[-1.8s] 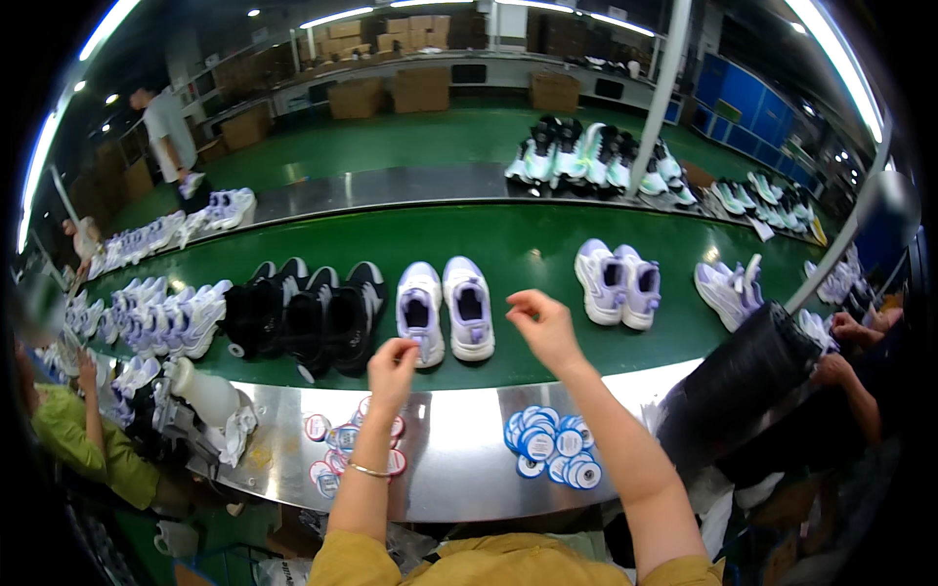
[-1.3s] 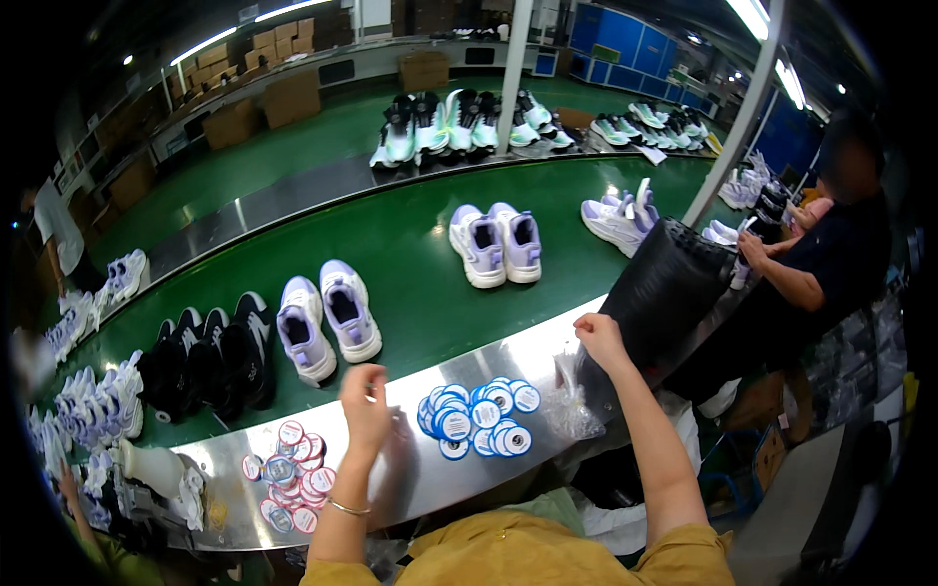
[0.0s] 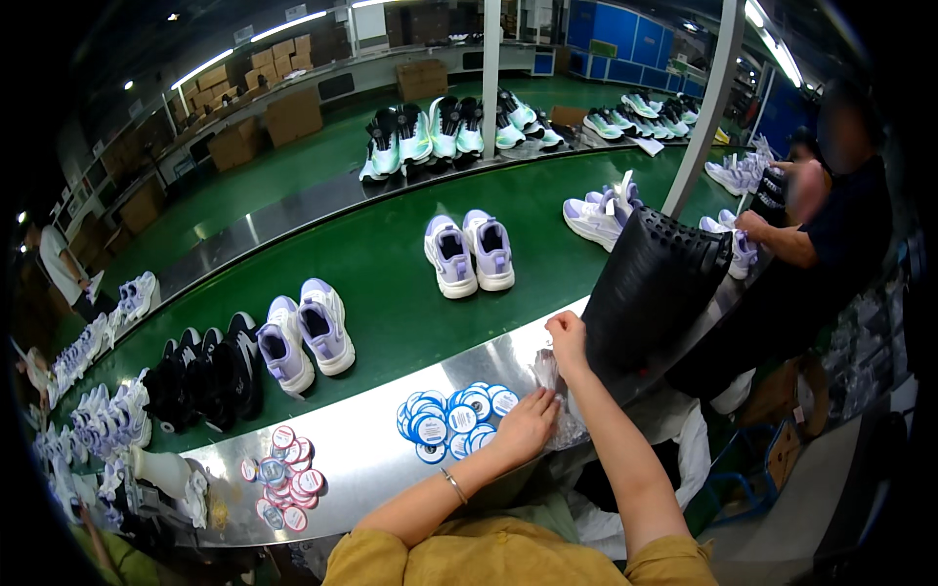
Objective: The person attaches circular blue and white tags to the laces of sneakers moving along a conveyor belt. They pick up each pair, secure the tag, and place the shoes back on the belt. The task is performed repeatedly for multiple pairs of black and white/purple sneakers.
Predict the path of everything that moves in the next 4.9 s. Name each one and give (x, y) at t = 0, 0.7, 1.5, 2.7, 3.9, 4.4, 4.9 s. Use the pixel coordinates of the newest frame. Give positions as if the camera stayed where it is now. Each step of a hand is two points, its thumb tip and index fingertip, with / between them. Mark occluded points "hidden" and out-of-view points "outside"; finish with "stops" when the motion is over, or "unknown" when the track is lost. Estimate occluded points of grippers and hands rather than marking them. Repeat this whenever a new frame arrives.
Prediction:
white and purple sneaker: (450, 256) (450, 256) (450, 256) (450, 256) (425, 258) (423, 284) (420, 294)
round blue and white tag: hidden hidden (502, 390) (443, 389) (489, 340) hidden hidden
thin clear plastic fastener: (550, 335) (549, 342) (515, 386) (465, 363) (483, 327) (474, 324) (446, 320)
left hand: (552, 426)/(555, 400) (511, 404)/(508, 386) (501, 392)/(495, 379) (462, 359)/(464, 364) (443, 279)/(433, 279) (439, 309)/(439, 308) (427, 320)/(431, 322)
right hand: (547, 323)/(546, 326) (546, 335)/(548, 338) (521, 387)/(522, 387) (471, 365)/(469, 363) (494, 336)/(495, 339) (488, 330)/(489, 332) (457, 318)/(458, 318)

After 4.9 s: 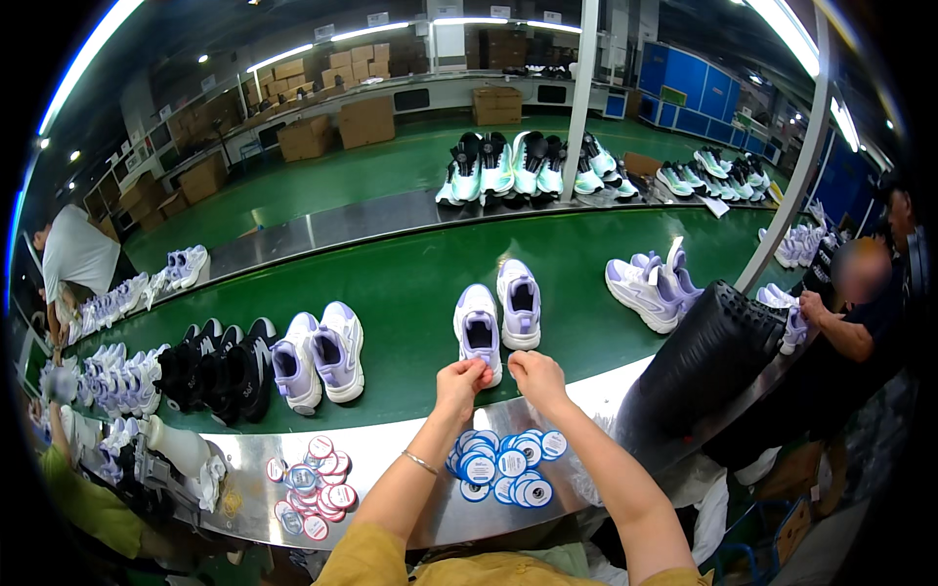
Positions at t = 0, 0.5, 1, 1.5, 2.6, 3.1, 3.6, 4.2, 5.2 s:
white and purple sneaker: (478, 331) (451, 343) stops
round blue and white tag: hidden hidden hidden hidden (458, 376) (454, 388) (450, 401) stops
thin clear plastic fastener: (501, 365) (477, 359) (488, 350) (479, 353) (478, 353) hidden hidden hidden hidden
left hand: (482, 361)/(485, 363) (466, 357)/(467, 360) (477, 353)/(480, 352) (475, 360)/(479, 356) (481, 365)/(481, 353) (466, 363)/(462, 362) (466, 585)/(486, 576) outside (603, 477)/(607, 452)
right hand: (513, 365)/(513, 364) (484, 363)/(489, 359) (503, 352)/(500, 347) (482, 355)/(486, 352) (487, 363)/(487, 352) (547, 367)/(548, 361) (639, 401)/(641, 399) (614, 404)/(615, 401) (603, 386)/(604, 387)

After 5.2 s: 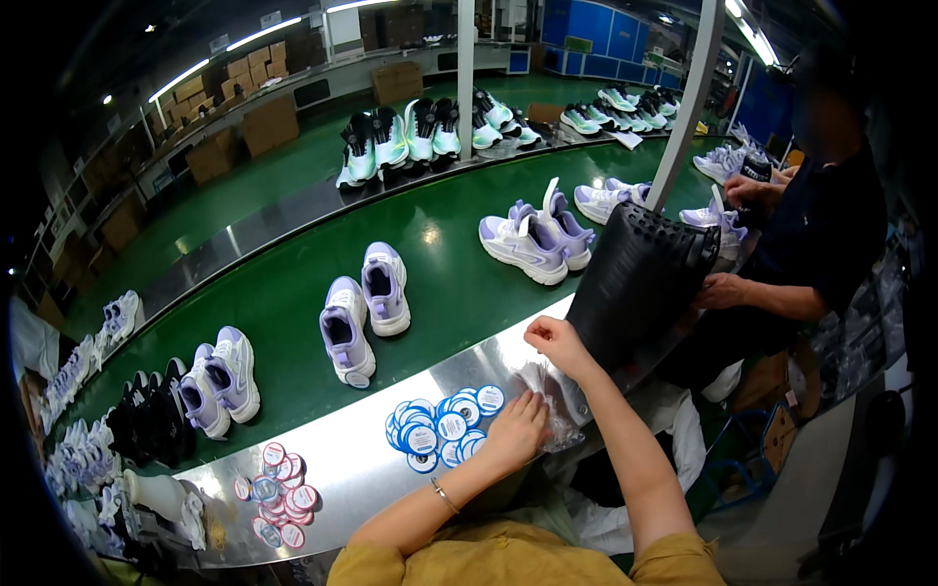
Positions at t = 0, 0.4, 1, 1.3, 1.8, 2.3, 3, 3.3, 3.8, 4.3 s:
round blue and white tag: (490, 400) (490, 400) (490, 400) (491, 395) (508, 380) (508, 393) hidden hidden hidden (580, 380)
thin clear plastic fastener: (529, 347) (551, 330) (529, 369) (531, 380) (515, 373) (503, 386) hidden hidden hidden (567, 372)
left hand: (549, 430)/(545, 403) (540, 421)/(537, 395) (488, 400)/(478, 391) (489, 391)/(479, 391) (511, 378)/(512, 379) (496, 392)/(501, 397) (505, 393)/(500, 398) (537, 383)/(531, 391) (552, 377)/(544, 375) (541, 334)/(534, 341)
right hand: (526, 337)/(528, 338) (558, 308)/(556, 309) (531, 375)/(531, 375) (536, 380)/(534, 384) (522, 377)/(524, 376) (516, 385)/(519, 386) (535, 405)/(536, 405) (557, 392)/(549, 385) (577, 397)/(576, 401) (578, 384)/(575, 384)

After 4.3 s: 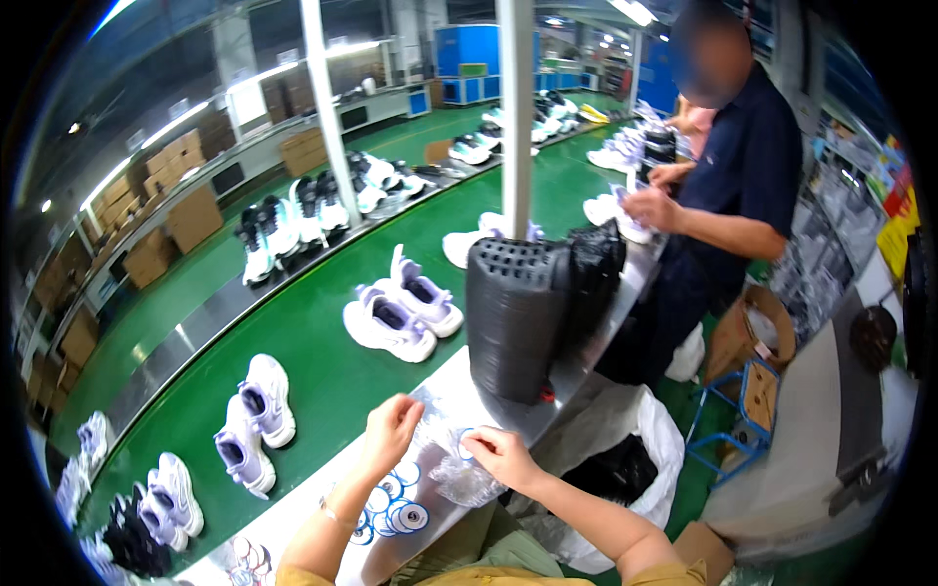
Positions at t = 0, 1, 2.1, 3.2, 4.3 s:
white and purple sneaker with strap: (388, 325) (365, 337) (347, 367) (344, 366) (329, 376)
white and purple sneaker with strap: (424, 299) (402, 323) (377, 346) stops
thin clear plastic fastener: (453, 435) (454, 431) (370, 395) (367, 396) (354, 382)
left hand: (418, 405)/(417, 411) (403, 354)/(390, 346) (356, 397)/(359, 396) (356, 396)/(361, 398) (353, 392)/(354, 393)
right hand: (466, 446)/(466, 444) (462, 434)/(462, 434) (384, 394)/(384, 391) (376, 394)/(377, 394) (360, 379)/(360, 377)

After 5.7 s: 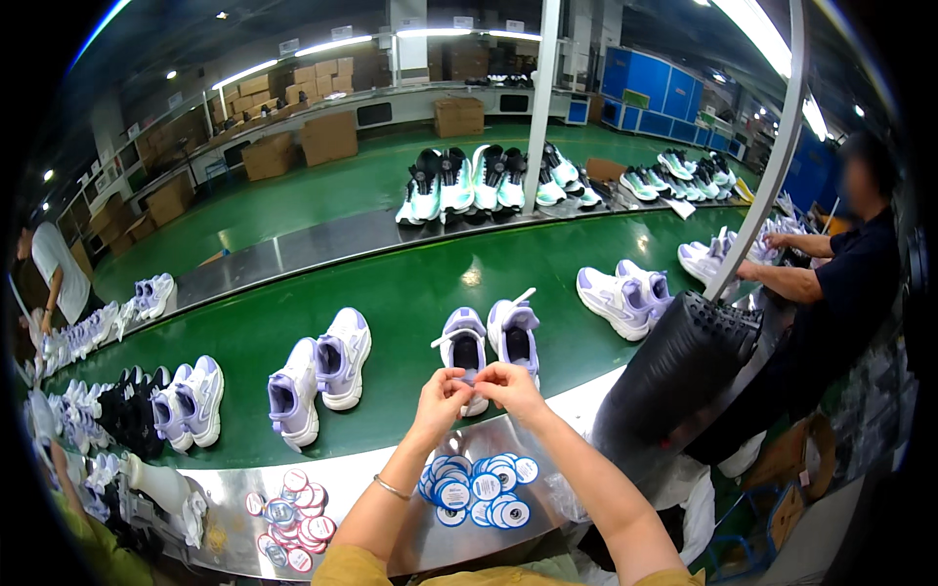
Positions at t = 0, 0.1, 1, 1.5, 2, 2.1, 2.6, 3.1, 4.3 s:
white and purple sneaker with strap: (465, 353) (465, 353) (448, 365) (438, 370) (447, 367) (445, 367) (447, 367) (439, 355) (412, 402)
left hand: (466, 386)/(461, 372) (454, 374)/(446, 364) (449, 354)/(454, 342) (445, 373)/(427, 343) (439, 379)/(417, 371) (439, 376)/(422, 370) (437, 381)/(423, 361) (434, 384)/(412, 361) (427, 452)/(396, 425)
right hand: (478, 387)/(476, 381) (483, 377)/(481, 374) (465, 353)/(471, 357) (460, 357)/(461, 347) (458, 363)/(440, 353) (461, 367)/(442, 357) (465, 368)/(450, 359) (454, 400)/(447, 386) (450, 444)/(428, 431)

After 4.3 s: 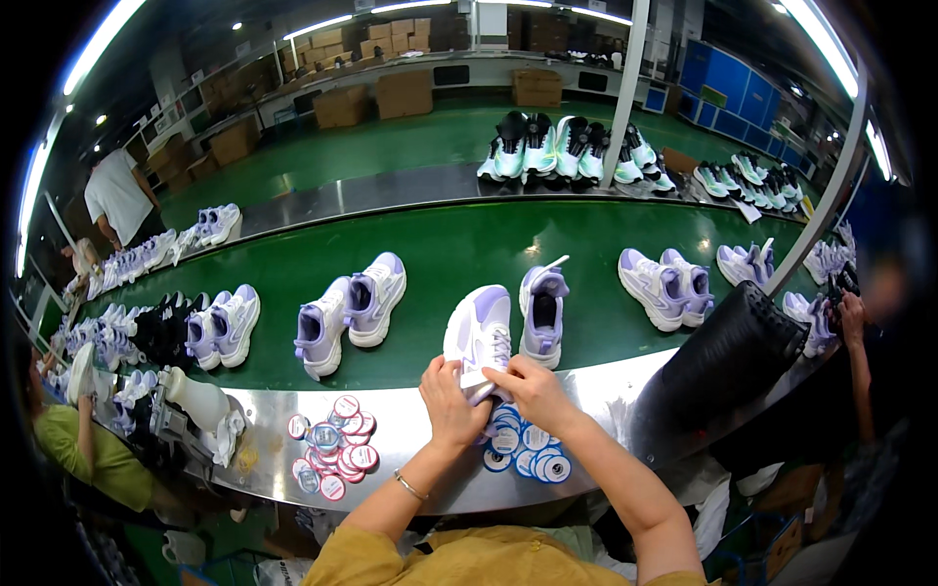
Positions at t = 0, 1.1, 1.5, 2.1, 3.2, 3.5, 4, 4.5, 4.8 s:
white and purple sneaker with strap: (478, 341) (476, 345) (482, 349) (484, 342) (477, 344) (476, 343) (473, 340) (440, 309) (428, 310)
left hand: (481, 395)/(457, 363) (481, 400)/(465, 389) (485, 406)/(470, 393) (487, 395)/(465, 380) (491, 396)/(469, 385) (486, 394)/(464, 381) (472, 395)/(461, 384) (430, 334)/(413, 327) (421, 307)/(408, 310)
right hand: (506, 389)/(489, 372) (524, 399)/(502, 378) (514, 399)/(502, 376) (485, 406)/(487, 398) (514, 384)/(513, 381) (497, 401)/(495, 390) (478, 411)/(478, 394) outside unknown

